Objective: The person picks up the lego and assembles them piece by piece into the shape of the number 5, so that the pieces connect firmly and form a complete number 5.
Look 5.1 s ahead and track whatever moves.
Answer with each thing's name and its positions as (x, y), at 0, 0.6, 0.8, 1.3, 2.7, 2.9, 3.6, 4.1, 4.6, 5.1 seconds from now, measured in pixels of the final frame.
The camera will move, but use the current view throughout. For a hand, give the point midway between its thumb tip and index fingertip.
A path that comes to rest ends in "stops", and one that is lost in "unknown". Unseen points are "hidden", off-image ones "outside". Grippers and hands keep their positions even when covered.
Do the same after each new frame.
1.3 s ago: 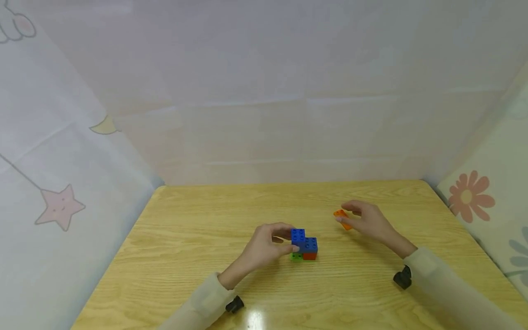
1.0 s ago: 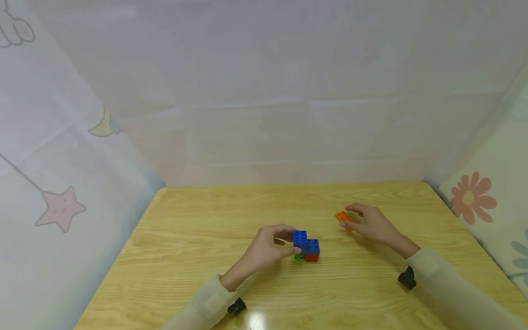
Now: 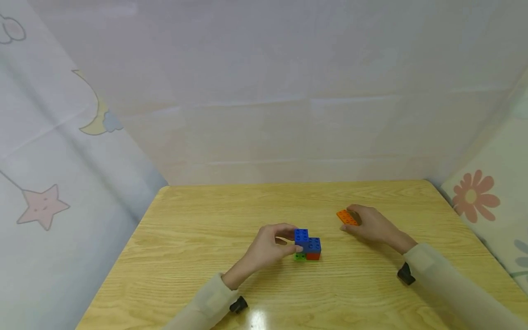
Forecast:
flat orange lego brick: (347, 218) (347, 218) (347, 214) (344, 213) (326, 222) (324, 221) (316, 230) (313, 233) stops
right hand: (338, 217) (339, 220) (338, 216) (335, 215) (321, 221) (318, 223) (310, 231) (308, 233) stops

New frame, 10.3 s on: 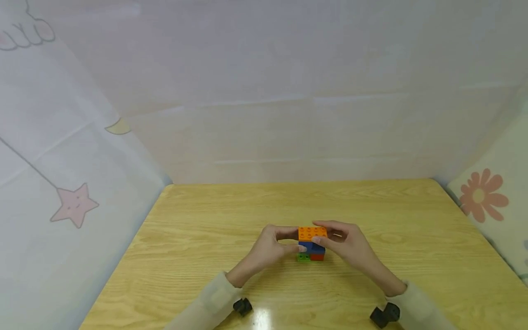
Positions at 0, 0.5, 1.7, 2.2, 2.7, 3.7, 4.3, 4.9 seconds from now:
flat orange lego brick: (313, 234) (313, 234) (312, 234) (312, 234) (311, 234) (312, 235) (311, 228) (309, 223)
left hand: (300, 239) (300, 239) (300, 239) (299, 240) (297, 240) (298, 240) (295, 236) (291, 231)
right hand: (307, 232) (308, 233) (305, 234) (307, 237) (310, 248) stops

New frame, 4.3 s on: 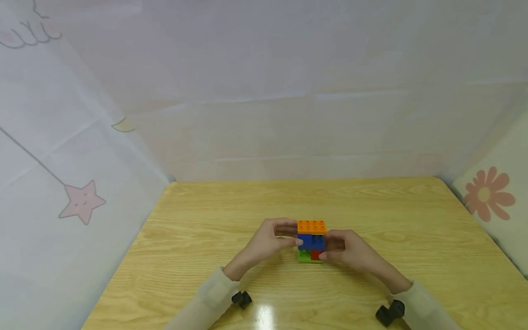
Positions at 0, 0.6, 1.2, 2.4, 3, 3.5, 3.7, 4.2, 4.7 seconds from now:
flat orange lego brick: (312, 226) (310, 221) (307, 218) (302, 214) (301, 215) (304, 218) stops
blue, red and green lego assembly: (311, 247) (309, 245) (307, 243) stops
left hand: (295, 234) (292, 229) (290, 225) (287, 223) (287, 223) (290, 227) (290, 228) (289, 228) (275, 219)
right hand: (311, 250) (310, 250) (308, 248) (305, 244) (305, 244) (307, 243) (307, 244) (306, 244) (315, 218)

